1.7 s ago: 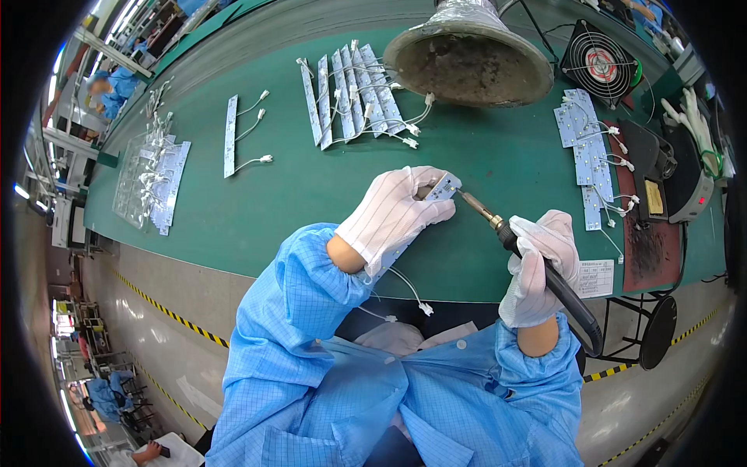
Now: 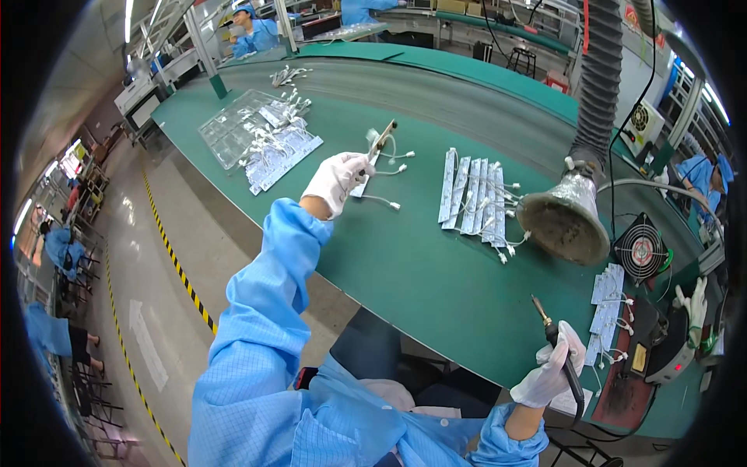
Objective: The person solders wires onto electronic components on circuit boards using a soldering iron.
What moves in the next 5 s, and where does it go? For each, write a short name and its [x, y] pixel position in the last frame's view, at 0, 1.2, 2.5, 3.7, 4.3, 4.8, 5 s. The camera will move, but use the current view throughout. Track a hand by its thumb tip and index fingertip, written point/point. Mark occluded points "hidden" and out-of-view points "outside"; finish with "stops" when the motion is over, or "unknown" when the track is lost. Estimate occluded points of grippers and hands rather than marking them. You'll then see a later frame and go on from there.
black-handled soldering iron: [557, 346] [558, 341] [565, 354] [537, 361] stops
circuit board strip with white wires: [447, 186] [447, 186] [495, 303] [520, 296] stops
left hand: [368, 165]/[371, 163] [357, 148]/[360, 142] [475, 310]/[480, 302] [493, 310]/[501, 292] stops
right hand: [563, 343]/[561, 330] [560, 336]/[558, 325] [572, 346]/[572, 330] [535, 353]/[536, 337] stops

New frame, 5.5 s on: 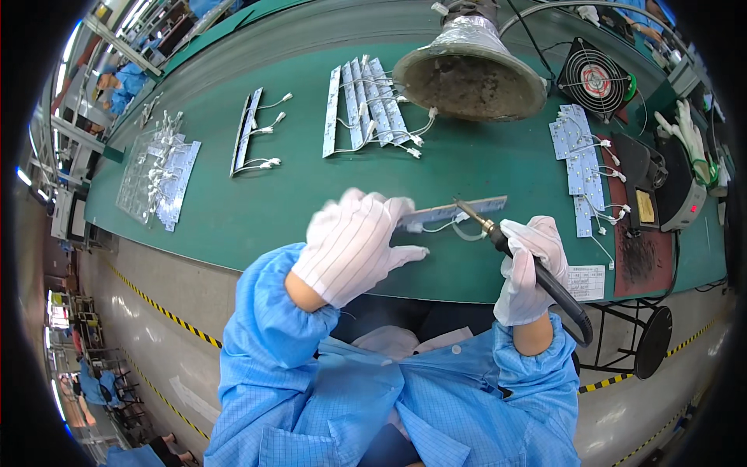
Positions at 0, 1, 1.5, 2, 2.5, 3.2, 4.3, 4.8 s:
circuit board strip with white wires: [446, 212] [426, 222] [427, 221] [427, 222] [423, 222] [407, 244] stops
left hand: [415, 242]/[397, 218] [448, 221]/[426, 209] [447, 226]/[426, 209] [447, 228]/[425, 209] [440, 231]/[421, 211] [453, 212]/[448, 191] [452, 214]/[446, 196] [450, 214]/[441, 196]

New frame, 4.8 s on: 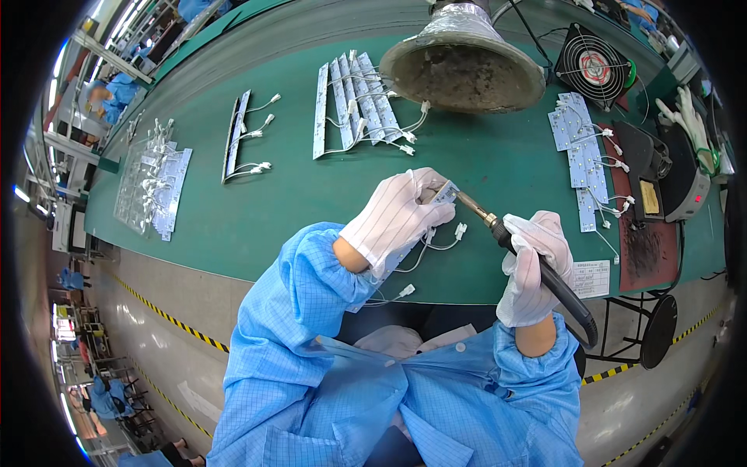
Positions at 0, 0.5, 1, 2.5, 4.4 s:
black-handled soldering iron: [526, 256] [528, 255] [534, 255] [547, 248] [561, 269]
circuit board strip with white wires: [404, 248] [405, 248] [404, 245] [223, 140] [223, 140]
circuit board strip with white wires: [320, 111] [320, 111] [320, 111] [389, 216] [435, 208]
left hand: [447, 212]/[438, 192] [447, 213]/[439, 193] [447, 210]/[437, 191] [356, 247]/[356, 212] [419, 252]/[424, 207]
right hand: [519, 251]/[520, 242] [523, 251]/[523, 236] [537, 248]/[528, 240] [544, 234]/[537, 219] [562, 238]/[568, 209]

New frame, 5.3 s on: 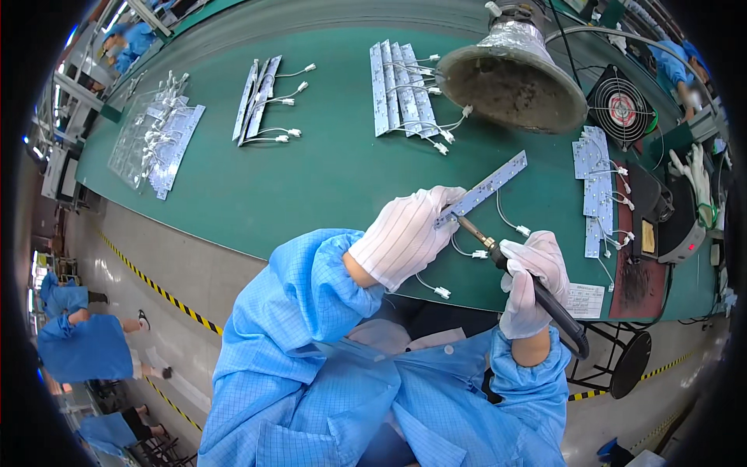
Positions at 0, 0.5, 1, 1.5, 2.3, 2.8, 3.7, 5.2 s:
black-handled soldering iron: [523, 277] [531, 276] [523, 278] [540, 274] [533, 271] [529, 271] [534, 277] [544, 276]
circuit board strip with white wires: [481, 190] [478, 191] [478, 192] [463, 204] [451, 216] [450, 214] [449, 215] [425, 250]
left hand: [447, 226]/[453, 194] [453, 232]/[452, 194] [452, 234]/[450, 196] [445, 256]/[436, 201] [463, 222]/[454, 205] [460, 222]/[450, 202] [463, 219]/[452, 202] [475, 221]/[471, 202]
right hand: [516, 270]/[513, 254] [527, 270]/[523, 259] [520, 270]/[513, 260] [536, 265]/[532, 257] [529, 265]/[532, 255] [531, 267]/[526, 253] [534, 271]/[529, 255] [550, 269]/[543, 258]

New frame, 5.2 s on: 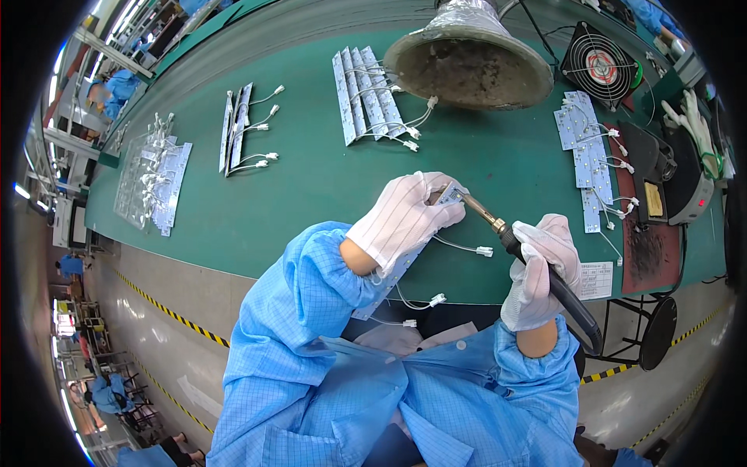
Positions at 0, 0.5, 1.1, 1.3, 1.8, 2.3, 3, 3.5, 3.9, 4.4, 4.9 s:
black-handled soldering iron: [533, 263] [532, 262] [533, 263] [533, 263] [545, 257] [547, 245] [544, 229] [540, 237] [545, 243] [531, 262] [510, 271]
circuit board strip with white wires: [411, 251] [410, 251] [407, 250] [407, 250] [402, 250] [258, 143] [242, 136] [233, 131] stops
circuit board strip with white wires: [343, 99] [343, 99] [343, 99] [343, 99] [343, 99] [343, 99] [343, 99] [333, 94] [281, 93] [457, 180] [458, 184]
left hand: [457, 214]/[453, 194] [458, 217]/[454, 195] [455, 211]/[448, 196] [456, 212]/[448, 196] [435, 225]/[416, 182] [257, 161]/[254, 159] [241, 119]/[242, 115] [344, 97]/[339, 102] [285, 123]/[295, 108] [427, 221]/[430, 190] [427, 223]/[432, 194]
right hand: [538, 254]/[530, 243] [533, 254]/[525, 240] [530, 253]/[525, 238] [530, 252]/[526, 236] [538, 244]/[535, 237] [537, 227]/[545, 217] [534, 220]/[532, 204] [535, 220]/[528, 206] [543, 225]/[538, 206] [525, 247]/[514, 230] [503, 262]/[495, 246]

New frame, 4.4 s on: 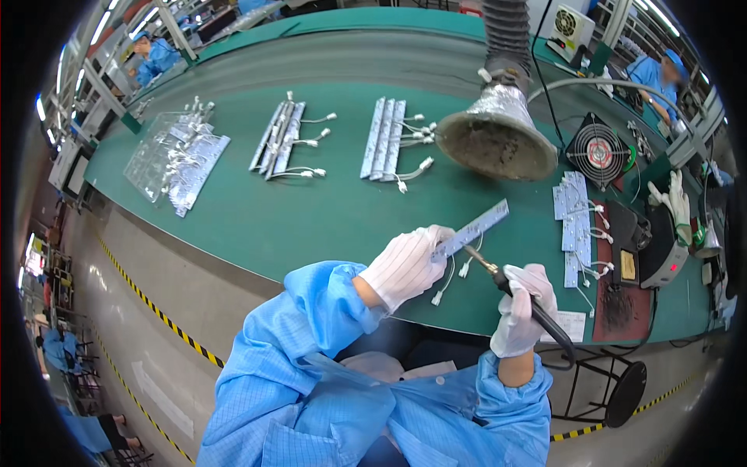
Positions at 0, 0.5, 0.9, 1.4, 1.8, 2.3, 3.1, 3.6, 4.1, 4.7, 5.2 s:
black-handled soldering iron: [523, 300] [507, 304] [507, 303] [510, 305] [508, 305] [507, 304] [519, 305] [515, 304] [521, 305] [516, 304] [530, 302]
circuit board strip with white wires: [470, 231] [472, 234] [471, 234] [469, 233] [470, 232] [470, 232] [444, 262] [442, 266] [442, 263] [440, 264] [416, 285]
left hand: [440, 261]/[446, 236] [440, 262]/[448, 239] [440, 264]/[447, 238] [439, 259]/[446, 236] [440, 258]/[445, 236] [439, 258]/[443, 237] [455, 267]/[440, 255] [453, 266]/[440, 253] [455, 265]/[438, 255] [454, 264]/[438, 254] [444, 274]/[422, 246]
right hand: [520, 288]/[513, 274] [502, 298]/[497, 283] [503, 296]/[498, 283] [504, 297]/[503, 286] [501, 298]/[498, 288] [502, 295]/[498, 286] [516, 295]/[514, 287] [513, 295]/[509, 287] [523, 296]/[517, 289] [514, 300]/[507, 291] [531, 289]/[533, 283]

